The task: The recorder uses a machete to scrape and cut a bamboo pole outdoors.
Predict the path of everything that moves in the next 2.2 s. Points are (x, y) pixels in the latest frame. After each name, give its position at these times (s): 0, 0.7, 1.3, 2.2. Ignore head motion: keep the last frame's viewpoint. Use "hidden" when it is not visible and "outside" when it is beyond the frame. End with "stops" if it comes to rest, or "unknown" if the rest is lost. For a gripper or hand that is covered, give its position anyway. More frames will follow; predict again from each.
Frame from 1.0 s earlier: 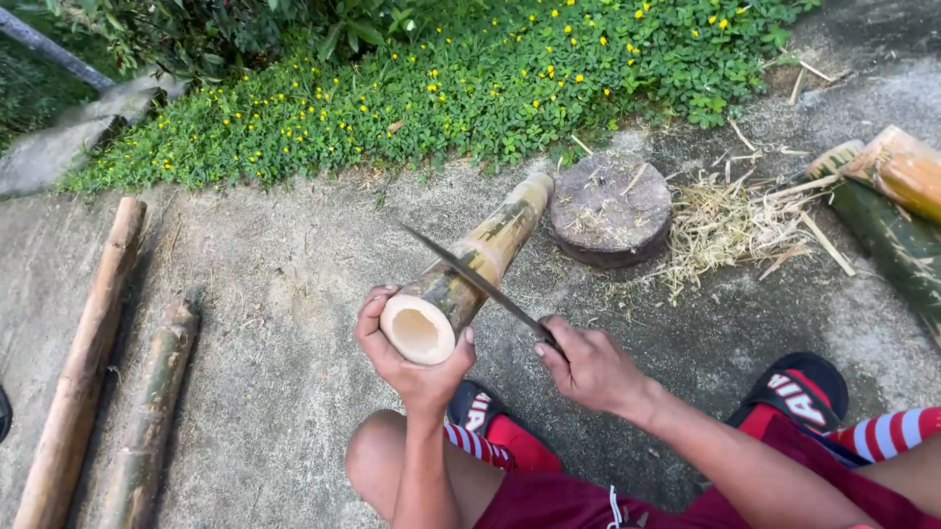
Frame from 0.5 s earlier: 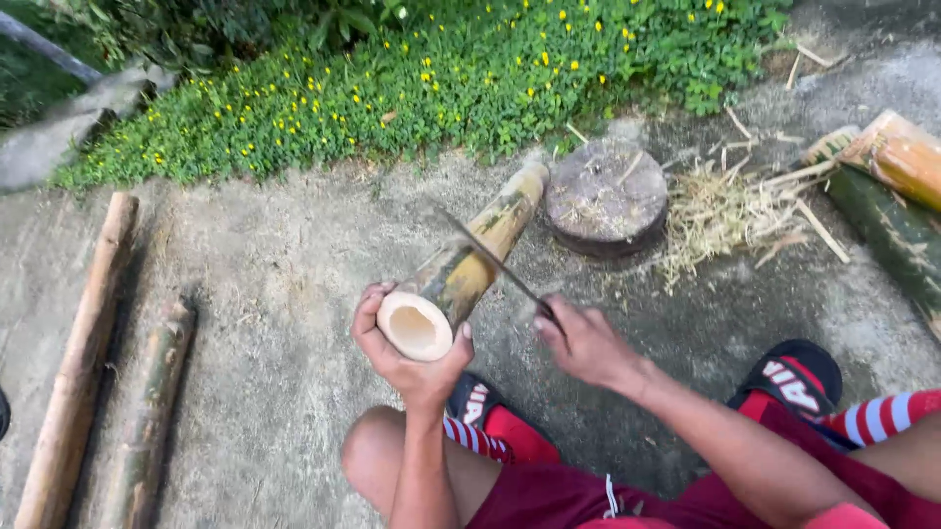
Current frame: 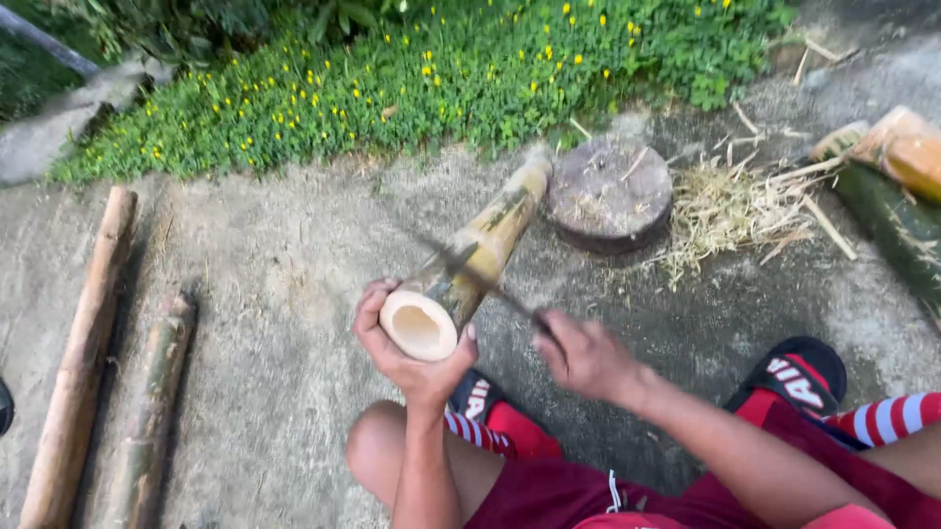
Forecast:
machete: (488, 285) (466, 292) (493, 279) (506, 269)

